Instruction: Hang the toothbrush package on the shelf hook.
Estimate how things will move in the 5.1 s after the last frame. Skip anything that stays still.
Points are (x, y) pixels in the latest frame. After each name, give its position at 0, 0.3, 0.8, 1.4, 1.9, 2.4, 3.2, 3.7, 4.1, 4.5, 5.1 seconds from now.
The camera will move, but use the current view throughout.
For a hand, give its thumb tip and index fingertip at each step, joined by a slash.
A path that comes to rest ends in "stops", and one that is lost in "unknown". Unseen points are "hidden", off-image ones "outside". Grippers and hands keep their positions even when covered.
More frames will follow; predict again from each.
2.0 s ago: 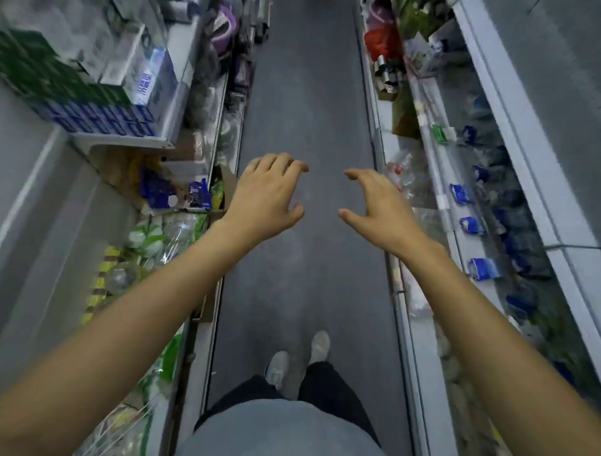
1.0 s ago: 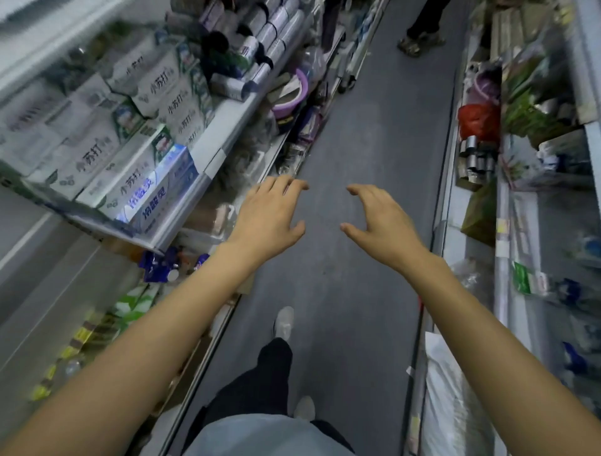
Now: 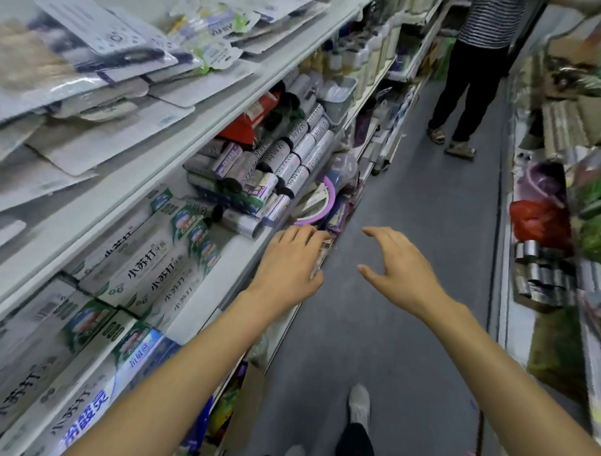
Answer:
white six-piece toothbrush pack: (66, 45) (66, 45) (66, 45) (66, 45) (66, 45) (66, 45) (55, 49) (0, 2) (24, 44) (52, 56) (76, 33)
green All-fix toothbrush pack: (208, 23) (208, 23) (208, 23) (208, 23) (208, 23) (208, 23) (208, 23) (208, 23) (191, 22) (206, 23) outside
left hand: (320, 270)/(323, 235) (330, 227)/(327, 198) (315, 203)/(308, 178) (297, 176)/(288, 152) (287, 160)/(274, 140) (194, 74)/(166, 40) (98, 76)/(46, 94) (73, 7)/outside (72, 32)/outside (89, 48)/(32, 64) (103, 46)/(48, 31)
right hand: (359, 264)/(364, 227) (362, 220)/(358, 186) (347, 188)/(338, 160) (328, 158)/(316, 134) (301, 151)/(280, 129) (270, 79)/(242, 49) (170, 63)/(123, 22) (168, 47)/(125, 9) (204, 27)/(190, 17) (204, 26)/(187, 13) outside

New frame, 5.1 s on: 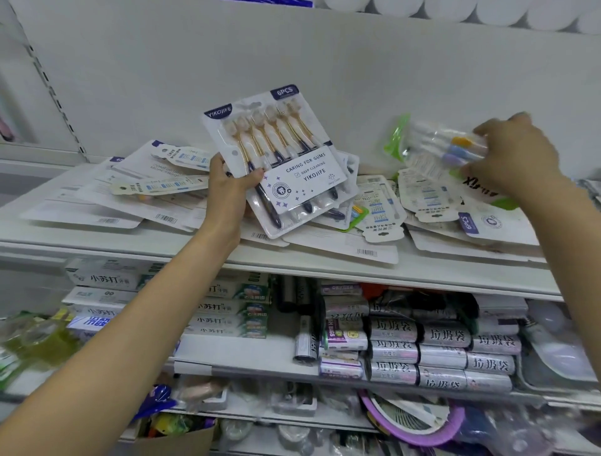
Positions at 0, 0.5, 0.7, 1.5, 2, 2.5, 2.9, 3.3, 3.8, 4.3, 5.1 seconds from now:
white six-piece toothbrush pack: (279, 158) (270, 153) (222, 167) outside outside outside outside outside outside outside outside
green All-fix toothbrush pack: (453, 162) (419, 146) (371, 143) outside outside outside outside outside outside outside outside
left hand: (262, 176)/(244, 154) (239, 174)/(224, 159) (185, 195)/(164, 176) outside outside outside outside outside outside outside outside
right hand: (449, 164)/(476, 136) (423, 165)/(431, 149) (374, 172)/(381, 155) outside outside outside outside outside outside outside outside

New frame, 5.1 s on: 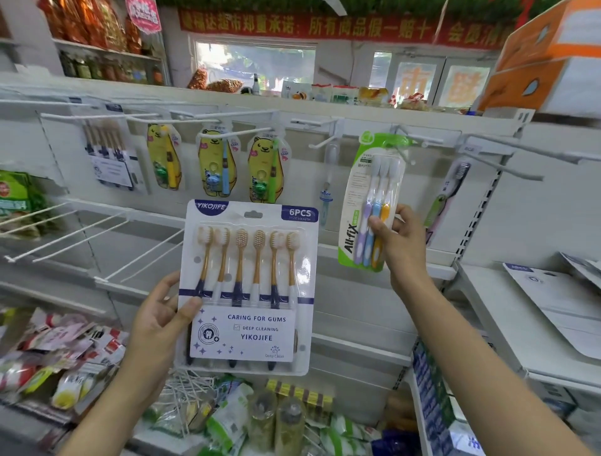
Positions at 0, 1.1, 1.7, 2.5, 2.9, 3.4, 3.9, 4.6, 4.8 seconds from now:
white six-piece toothbrush pack: (248, 286) (263, 304) (244, 315) (54, 294) (28, 230) (51, 182) (75, 170) (113, 162) (121, 162)
left hand: (208, 299)/(195, 274) (222, 327)/(214, 299) (187, 351)/(176, 321) outside outside outside outside outside (17, 194)/(13, 181)
right hand: (373, 218)/(378, 210) (382, 234)/(404, 228) (264, 285)/(262, 265) outside/(1, 238) outside outside outside (22, 142)/(39, 132) (44, 140)/(61, 131)

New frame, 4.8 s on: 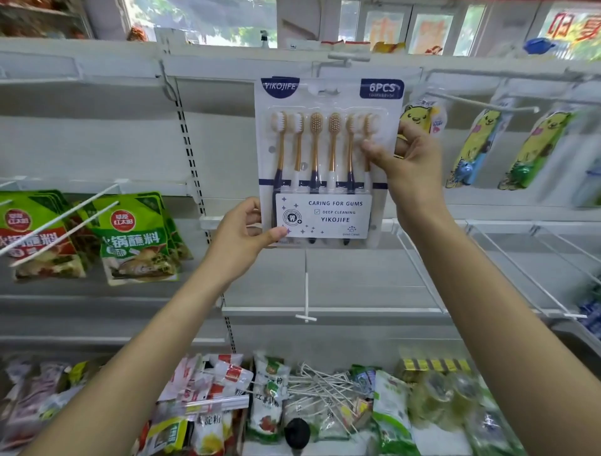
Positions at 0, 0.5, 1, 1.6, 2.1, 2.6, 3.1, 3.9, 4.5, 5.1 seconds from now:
white six-piece toothbrush pack: (327, 162) (318, 145) stops
left hand: (286, 229)/(278, 212) (284, 196)/(277, 182) (284, 190)/(278, 177) (266, 219)/(268, 207) (338, 261)/(343, 231) (555, 382)/(564, 336) outside outside outside outside
right hand: (362, 146)/(370, 131) (341, 125)/(349, 118) (341, 120)/(347, 127) (360, 166)/(373, 156) (400, 270)/(410, 238) outside outside outside outside outside

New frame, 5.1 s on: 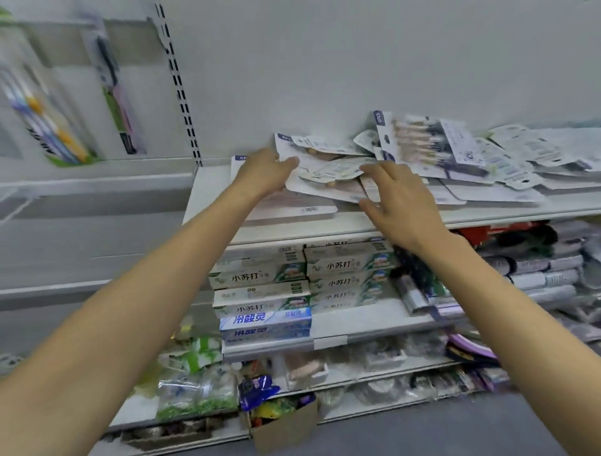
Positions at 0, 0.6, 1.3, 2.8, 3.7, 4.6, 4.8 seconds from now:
white six-piece toothbrush pack: (317, 173) (283, 163) (152, 168) outside outside outside outside
yellow bear children's toothbrush pack: (338, 170) (329, 165) (252, 102) outside outside outside outside
left hand: (298, 156)/(290, 169) (254, 154)/(245, 142) (88, 192)/(68, 166) outside outside outside outside
right hand: (364, 200)/(367, 170) (352, 176)/(337, 163) (250, 102)/(258, 88) outside outside outside outside

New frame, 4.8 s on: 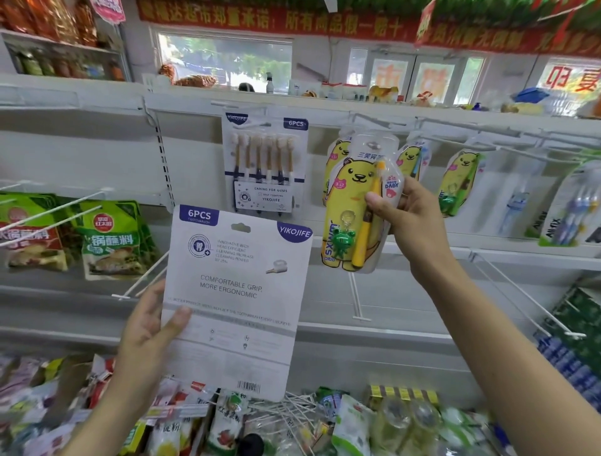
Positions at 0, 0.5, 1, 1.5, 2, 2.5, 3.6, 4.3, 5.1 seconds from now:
white six-piece toothbrush pack: (235, 301) (244, 293) (270, 296) (275, 282) (274, 256) (289, 246) (224, 205) (235, 199) (252, 183)
yellow bear children's toothbrush pack: (362, 201) (355, 184) (346, 167) stops
left hand: (191, 309)/(186, 280) (197, 302)/(195, 274) (224, 305)/(221, 281) (236, 299)/(228, 278) (254, 279)/(243, 251) (312, 325)/(302, 272) (166, 290)/(161, 265) (187, 275)/(179, 253) (216, 225)/(207, 213)
right hand: (369, 193)/(373, 180) (361, 176)/(364, 168) (349, 162)/(351, 164) (354, 185)/(372, 176) (295, 254)/(296, 228) (292, 249)/(292, 266) (255, 190)/(247, 178) (261, 182)/(258, 173) (275, 163)/(272, 159)

